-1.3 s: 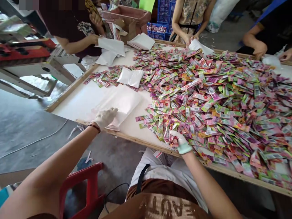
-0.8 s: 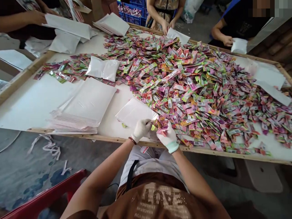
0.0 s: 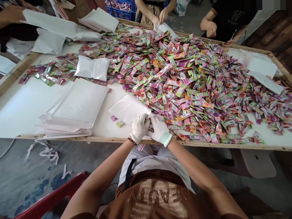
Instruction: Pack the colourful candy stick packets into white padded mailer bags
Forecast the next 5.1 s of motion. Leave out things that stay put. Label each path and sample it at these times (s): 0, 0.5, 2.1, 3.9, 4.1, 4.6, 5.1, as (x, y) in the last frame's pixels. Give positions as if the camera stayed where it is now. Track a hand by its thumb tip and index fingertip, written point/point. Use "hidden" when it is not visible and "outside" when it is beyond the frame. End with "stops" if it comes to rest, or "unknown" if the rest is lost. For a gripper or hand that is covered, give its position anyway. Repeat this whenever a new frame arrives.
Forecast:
white padded mailer bag: (129, 110) (133, 109) (164, 100) (148, 135) (147, 137) (143, 138) (146, 137)
bunch of colourful candy stick packets: (151, 123) (149, 121) (168, 68) hidden hidden hidden hidden
left hand: (148, 119)/(148, 118) (151, 120)/(152, 123) (153, 79)/(151, 81) (137, 157)/(137, 162) (137, 149)/(135, 155) (133, 154)/(132, 157) (128, 155)/(134, 149)
right hand: (149, 129)/(151, 119) (147, 124)/(148, 121) (179, 86)/(186, 89) (150, 163)/(146, 162) (128, 133)/(126, 118) (135, 173)/(135, 174) (172, 151)/(164, 145)

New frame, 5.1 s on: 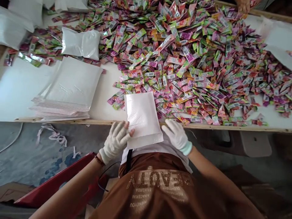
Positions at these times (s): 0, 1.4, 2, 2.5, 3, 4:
white padded mailer bag: (143, 119) outside stops
bunch of colourful candy stick packets: hidden hidden hidden (156, 92) (177, 94) (174, 94)
handful of colourful candy stick packets: hidden hidden hidden (123, 90) (128, 97) (151, 89)
left hand: (126, 137)/(132, 131) (126, 71)/(120, 65) (125, 96)/(130, 94) (122, 93)/(121, 91) (130, 101)/(129, 100) (153, 93)/(154, 87)
right hand: (170, 133)/(162, 128) (161, 103)/(162, 95) (158, 99)/(160, 102) (153, 93)/(156, 95) (169, 93)/(170, 95) (171, 97)/(173, 95)

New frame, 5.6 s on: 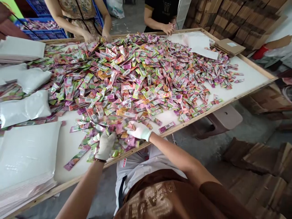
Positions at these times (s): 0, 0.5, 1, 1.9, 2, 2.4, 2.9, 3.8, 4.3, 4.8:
bunch of colourful candy stick packets: (129, 127) (164, 113) (132, 106) (148, 113) (148, 118) (153, 125) (143, 126) (142, 121) (148, 114) (140, 116)
handful of colourful candy stick packets: (110, 132) (84, 135) (123, 115) (108, 115) (111, 114) (125, 119) (121, 125) (120, 126) (112, 119) (114, 114)
left hand: (118, 132)/(117, 132) (96, 134)/(93, 137) (127, 117)/(127, 117) (115, 116)/(115, 117) (120, 118)/(119, 115) (126, 123)/(125, 121) (124, 129)/(120, 128) (120, 135)/(121, 131) (116, 125)/(113, 122) (117, 122)/(116, 116)
right hand: (130, 130)/(131, 124) (165, 117)/(163, 112) (130, 108)/(133, 107) (143, 118)/(143, 116) (145, 124)/(146, 121) (152, 128)/(153, 127) (146, 127)/(143, 124) (143, 125)/(144, 123) (145, 119)/(144, 118) (140, 120)/(140, 117)

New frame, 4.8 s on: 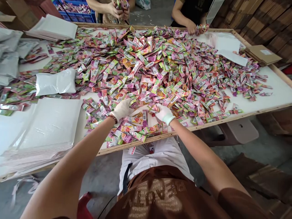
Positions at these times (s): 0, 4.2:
white padded mailer bag: (52, 125) (105, 119)
bunch of colourful candy stick packets: (155, 109) (132, 123)
left hand: (133, 110)/(132, 105) (129, 121)/(130, 121)
right hand: (154, 113)/(155, 110) (133, 132)/(133, 123)

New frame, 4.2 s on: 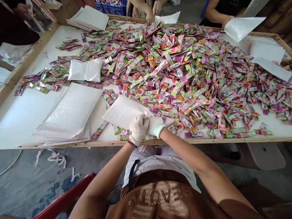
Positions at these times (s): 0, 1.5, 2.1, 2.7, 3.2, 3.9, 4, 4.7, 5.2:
white padded mailer bag: (125, 113) (146, 109) (163, 119) (170, 140) (162, 147) (162, 157) (161, 158) (155, 152) (158, 156)
bunch of colourful candy stick packets: (147, 120) (171, 90) (168, 109) hidden hidden hidden hidden hidden hidden
left hand: (146, 119)/(146, 119) (153, 93)/(149, 99) (158, 100)/(157, 104) (166, 163)/(161, 170) (157, 166)/(153, 170) (159, 169)/(155, 173) (158, 171)/(153, 175) (144, 170)/(142, 174) (141, 165)/(140, 166)
right hand: (147, 130)/(148, 121) (181, 83)/(178, 85) (190, 115)/(184, 90) (168, 158)/(167, 152) (168, 168)/(161, 165) unknown

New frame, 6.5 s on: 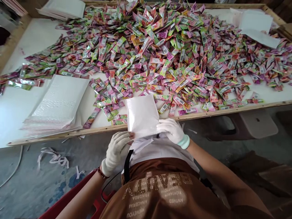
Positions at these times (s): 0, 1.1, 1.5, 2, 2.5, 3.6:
white padded mailer bag: (143, 116) (84, 51) (57, 22) (57, 22) (57, 22) hidden
small bunch of colourful candy stick packets: hidden hidden hidden (142, 93) (156, 81) (150, 104)
small bunch of colourful candy stick packets: hidden hidden hidden (140, 101) (127, 85) (138, 108)
right hand: (161, 130)/(156, 130) (157, 96)/(160, 88) (153, 105)/(156, 102) (141, 94)/(140, 93) (157, 83)/(155, 81) (153, 109)/(153, 106)

